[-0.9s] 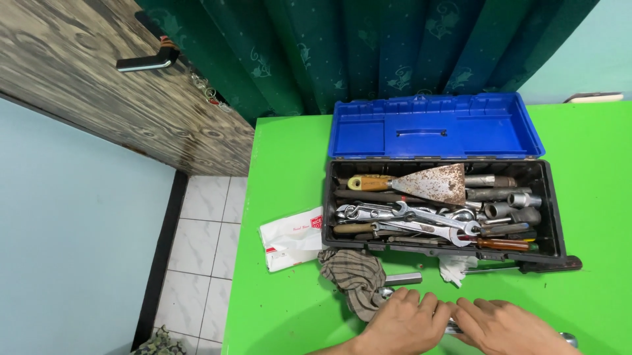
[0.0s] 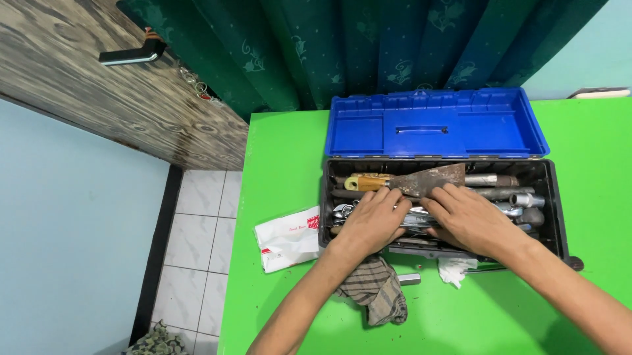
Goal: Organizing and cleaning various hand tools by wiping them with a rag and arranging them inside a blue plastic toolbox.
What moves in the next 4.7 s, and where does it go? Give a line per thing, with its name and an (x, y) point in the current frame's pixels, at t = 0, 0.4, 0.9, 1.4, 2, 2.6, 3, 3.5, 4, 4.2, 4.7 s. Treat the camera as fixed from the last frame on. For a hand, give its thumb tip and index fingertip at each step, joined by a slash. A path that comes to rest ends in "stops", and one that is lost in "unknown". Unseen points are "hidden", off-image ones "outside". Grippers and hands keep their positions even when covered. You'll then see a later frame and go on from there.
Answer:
bunch of steel wrenches: (419, 217) (436, 232) (453, 243) (453, 243) (453, 243) (453, 243) (453, 243) (453, 243) (439, 229) (436, 232) (419, 219)
large silver hex key: (407, 279) (407, 279) (414, 276) (422, 290) (424, 313) (378, 206) (380, 209) (369, 221) (362, 221) (357, 220) (387, 230)
dark-handled screwdriver: (523, 266) (523, 266) (535, 266) (530, 312) (504, 257) (480, 206) (480, 211) (531, 224) (530, 224) (523, 225) (507, 226)
striped gray-brown rag: (372, 289) (372, 289) (372, 289) (366, 281) (359, 288) (373, 297) stops
left hand: (402, 231)/(404, 206) (411, 239)/(413, 213) (407, 284)/(405, 272) (417, 294)/(421, 283) (434, 320)/(435, 300) (416, 214)/(447, 207) (415, 218)/(439, 210) (414, 231)/(432, 219) (423, 243)/(431, 233) (420, 224)/(421, 218) (343, 146)/(327, 131)
right hand: (423, 229)/(430, 206) (439, 242)/(434, 205) (526, 291)/(511, 272) (524, 307)/(515, 304) (494, 231)/(473, 218) (479, 226)/(475, 206) (465, 226)/(462, 210) (453, 230)/(448, 216) (451, 231)/(450, 220) (472, 208)/(475, 202) (531, 138)/(550, 125)

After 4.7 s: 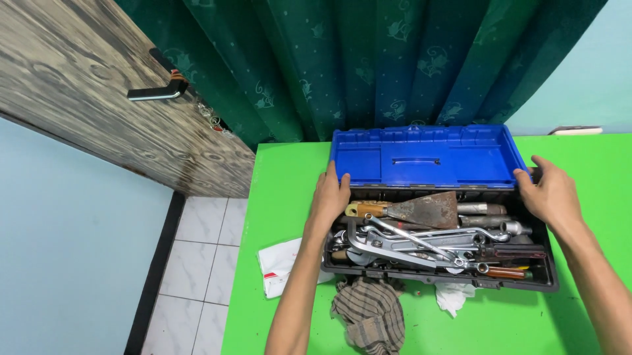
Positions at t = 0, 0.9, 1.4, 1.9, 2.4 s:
blue toolbox lid: (427, 157) (452, 151) (445, 232) (441, 235) (442, 238)
left hand: (345, 174)/(331, 160) (320, 192)/(322, 163) (345, 250)/(321, 221) (348, 259)/(329, 235) (427, 295)/(405, 253)
right hand: (518, 170)/(535, 159) (605, 190)/(568, 161) (558, 266)/(572, 233) (545, 275)/(566, 243) (455, 303)/(481, 255)

